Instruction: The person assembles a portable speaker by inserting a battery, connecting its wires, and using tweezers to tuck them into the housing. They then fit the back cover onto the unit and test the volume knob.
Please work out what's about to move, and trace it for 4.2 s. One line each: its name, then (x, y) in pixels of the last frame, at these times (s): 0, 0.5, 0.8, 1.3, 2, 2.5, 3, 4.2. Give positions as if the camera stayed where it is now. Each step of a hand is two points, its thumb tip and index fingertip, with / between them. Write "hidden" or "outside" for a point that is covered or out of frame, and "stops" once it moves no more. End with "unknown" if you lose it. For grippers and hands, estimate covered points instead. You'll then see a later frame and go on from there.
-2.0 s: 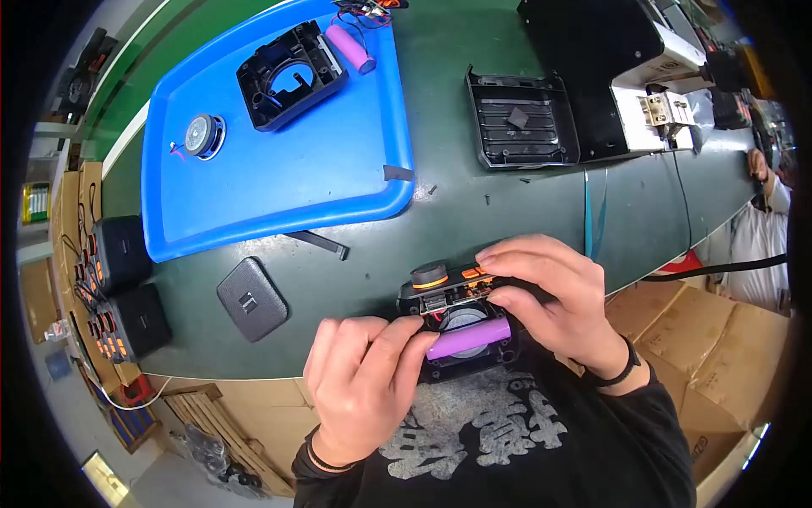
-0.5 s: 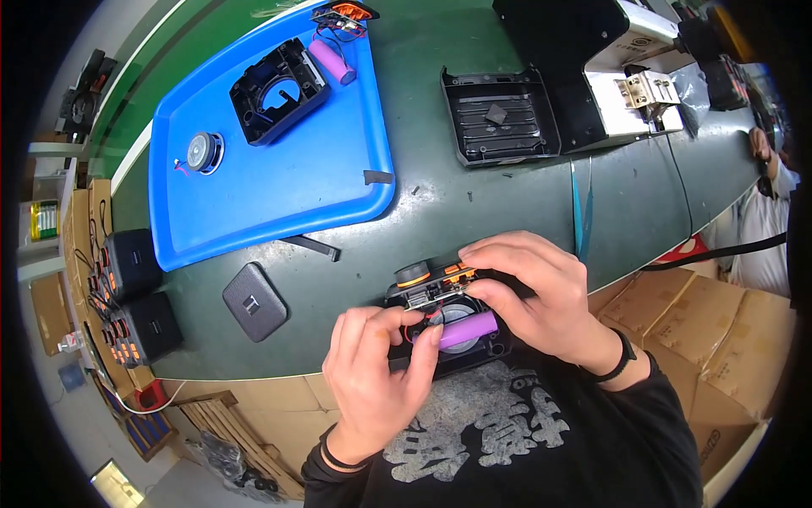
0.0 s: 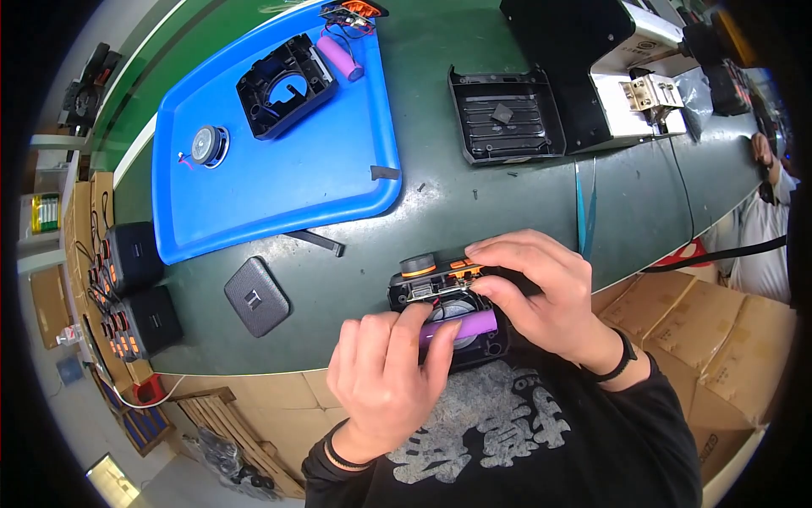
purple cylindrical battery: (457, 328) (458, 326) (459, 326) (461, 326) (468, 328) (470, 328) (478, 334) (459, 312)
left hand: (434, 322)/(419, 303) (461, 333)/(437, 325) (464, 339)/(436, 329) (461, 335)/(439, 327) (446, 346)/(440, 328) (447, 351)/(447, 338) (450, 367)/(449, 349) (432, 317)/(397, 273)

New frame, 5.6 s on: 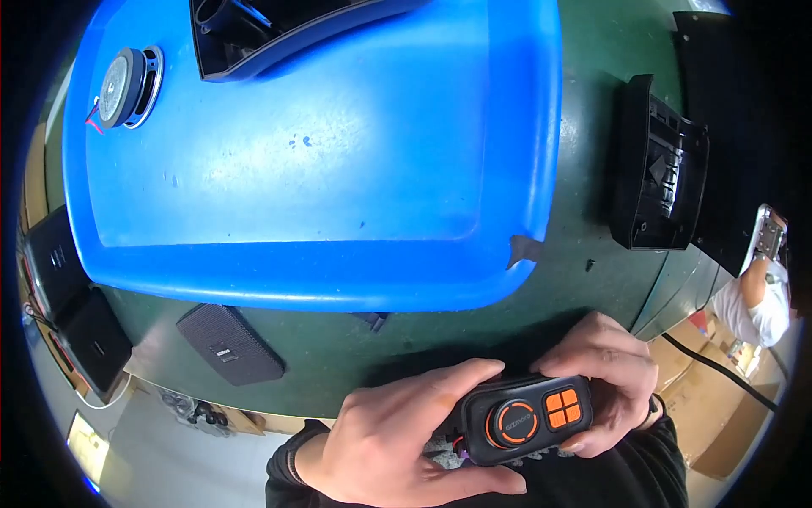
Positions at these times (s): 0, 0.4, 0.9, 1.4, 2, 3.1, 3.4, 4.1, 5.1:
black speaker housing with orange knob and buttons: (520, 417) (522, 417) (526, 414) (505, 396) (519, 385) (510, 376) stops
purple cylindrical battery: (462, 452) (465, 454) (465, 450) (502, 436) (520, 408) (512, 397) (513, 398) stops
left hand: (515, 462)/(493, 365) (511, 462)/(496, 368) (516, 458)/(496, 363) (493, 440)/(453, 348) (450, 419)/(458, 415) (474, 405)/(456, 388) (469, 401)/(453, 382) (473, 405)/(464, 392) (478, 399)/(501, 400)
right hand: (536, 447)/(541, 368) (541, 451)/(543, 372) (543, 443)/(547, 367) (538, 419)/(549, 343) (569, 359)/(572, 318) (542, 394)/(566, 367) (543, 399)/(566, 370) (536, 408)/(562, 376) (547, 400)/(563, 389)

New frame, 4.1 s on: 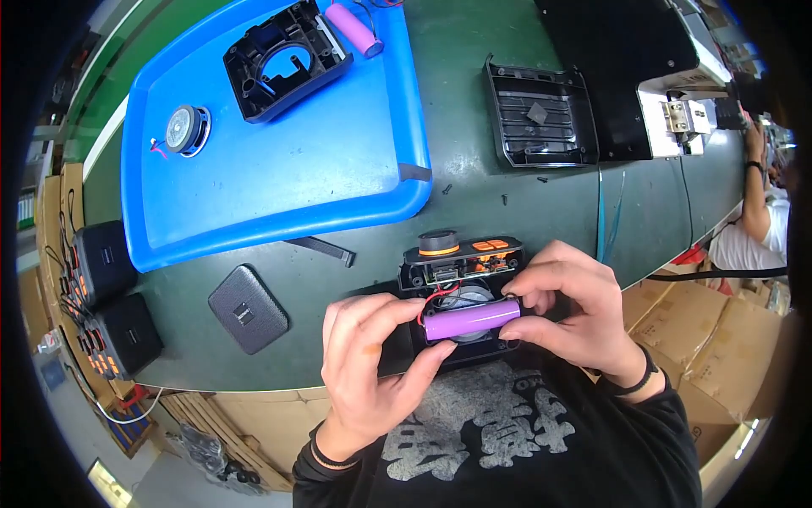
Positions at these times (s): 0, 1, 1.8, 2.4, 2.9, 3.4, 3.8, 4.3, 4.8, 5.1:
purple cylindrical battery: (472, 319) (475, 318) (475, 320) (473, 327) (474, 355) (519, 349) (547, 335) (534, 346) (530, 348) (524, 349)
left hand: (443, 342)/(413, 300) (449, 338)/(450, 310) (448, 332)/(450, 307) (466, 337)/(447, 312) (493, 378)/(460, 330) (468, 374)/(424, 300) (472, 366)/(421, 295) (472, 350)/(427, 293) (462, 331)/(428, 295) (450, 332)/(427, 298)
right hand: (500, 332)/(506, 288) (504, 319)/(510, 298) (496, 335)/(507, 292) (494, 339)/(517, 281) (513, 340)/(498, 325) (493, 374)/(519, 325) (519, 355)/(546, 306) (509, 366)/(534, 315) (507, 369)/(531, 318) (502, 372)/(524, 320)

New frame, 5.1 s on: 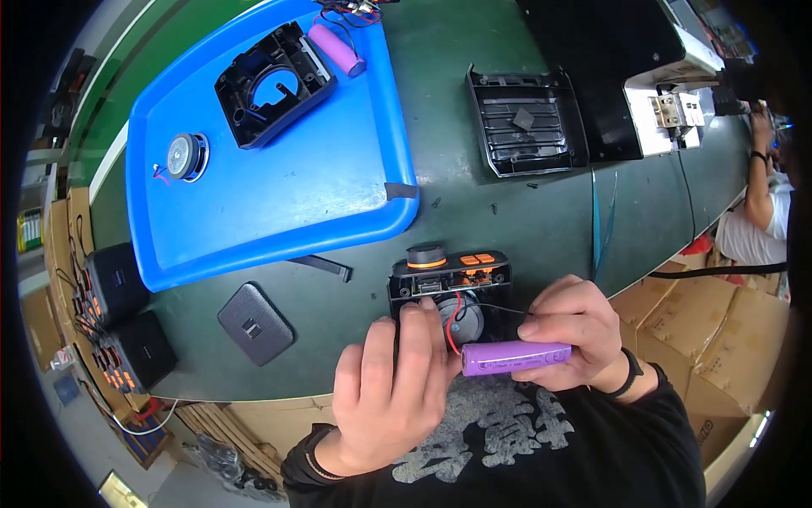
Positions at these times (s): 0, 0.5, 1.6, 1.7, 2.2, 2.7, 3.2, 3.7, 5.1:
purple cylindrical battery: (515, 357) (501, 365) (487, 371) (479, 370) (473, 367) (471, 362) (471, 355) (473, 351) (452, 330)
left hand: (444, 341)/(421, 309) (440, 361)/(420, 311) (439, 325)/(445, 301) (437, 325)/(441, 301) (435, 317)/(431, 298) (426, 324)/(422, 308) (429, 331)/(421, 305) (433, 359)/(400, 301) (443, 370)/(395, 315)
right hand: (496, 379)/(514, 329) (488, 377)/(500, 343) (494, 368)/(491, 353) (482, 375)/(487, 355) (487, 368)/(490, 349) (492, 362)/(487, 340) (483, 362)/(487, 326) (484, 357)/(480, 330) (483, 342)/(468, 326)

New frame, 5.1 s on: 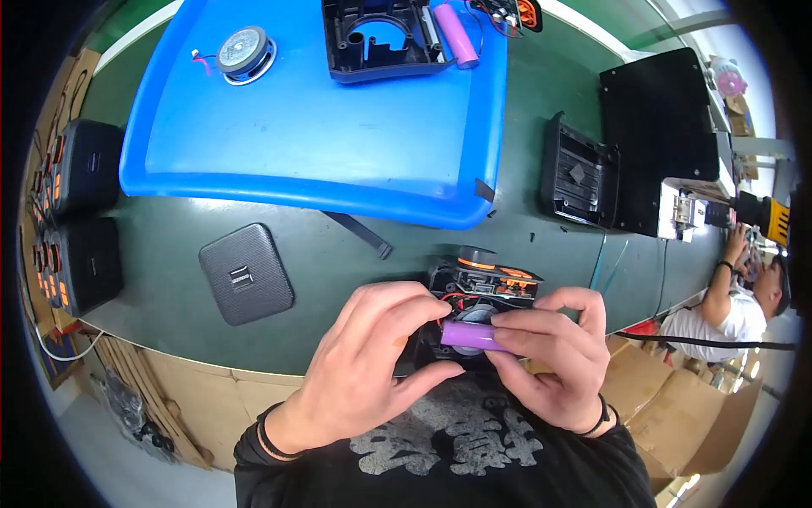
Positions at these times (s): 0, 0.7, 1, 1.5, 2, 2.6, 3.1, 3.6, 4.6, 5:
purple cylindrical battery: (476, 335) (468, 335) (470, 336) (488, 335) (485, 334) (475, 335) (469, 339) (457, 341) stops
left hand: (452, 373)/(444, 307) (443, 363)/(445, 318) (446, 368)/(447, 319) (464, 371)/(430, 302) (456, 332)/(460, 298) (433, 343)/(456, 325) (432, 341)/(449, 320) (429, 334)/(452, 319) (431, 347)/(451, 315) (455, 351)/(450, 303)
right hand: (497, 353)/(501, 334) (482, 371)/(498, 330) (483, 376)/(503, 335) (492, 361)/(527, 306) (489, 343)/(513, 298) (489, 346)/(502, 325) (472, 370)/(488, 320) (471, 364)/(478, 322) (470, 362)/(471, 329) (475, 350)/(473, 322)

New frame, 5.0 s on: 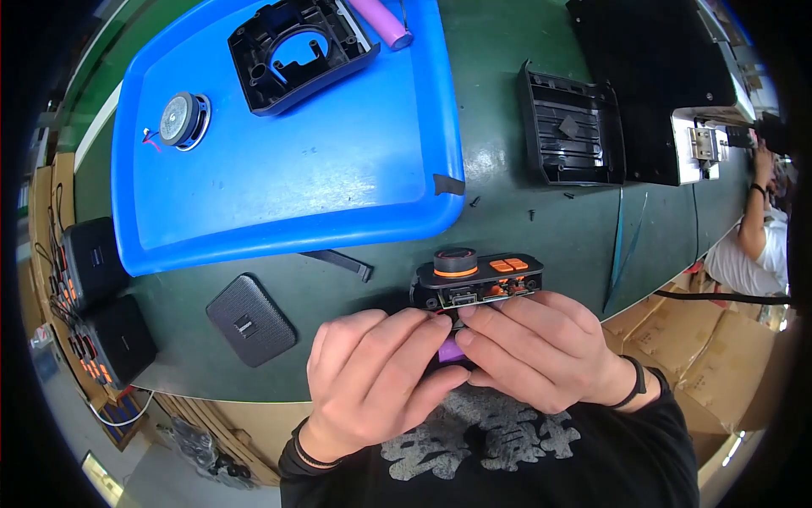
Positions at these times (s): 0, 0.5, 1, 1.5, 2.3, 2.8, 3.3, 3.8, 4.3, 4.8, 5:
left hand: (459, 362)/(439, 318) (468, 369)/(430, 327) (468, 370)/(436, 323) (463, 381)/(438, 321) (443, 376)/(435, 327) (450, 357)/(435, 327) (448, 370)/(437, 323) (450, 356)/(428, 322) (453, 366)/(438, 321) (447, 359)/(428, 323) (443, 360)/(429, 324)
right hand: (479, 359)/(470, 331) (479, 365)/(466, 340) (477, 365)/(470, 339) (483, 369)/(477, 341) (478, 382)/(471, 345) (487, 368)/(484, 349) (469, 364)/(476, 348) (471, 364)/(476, 348) stops

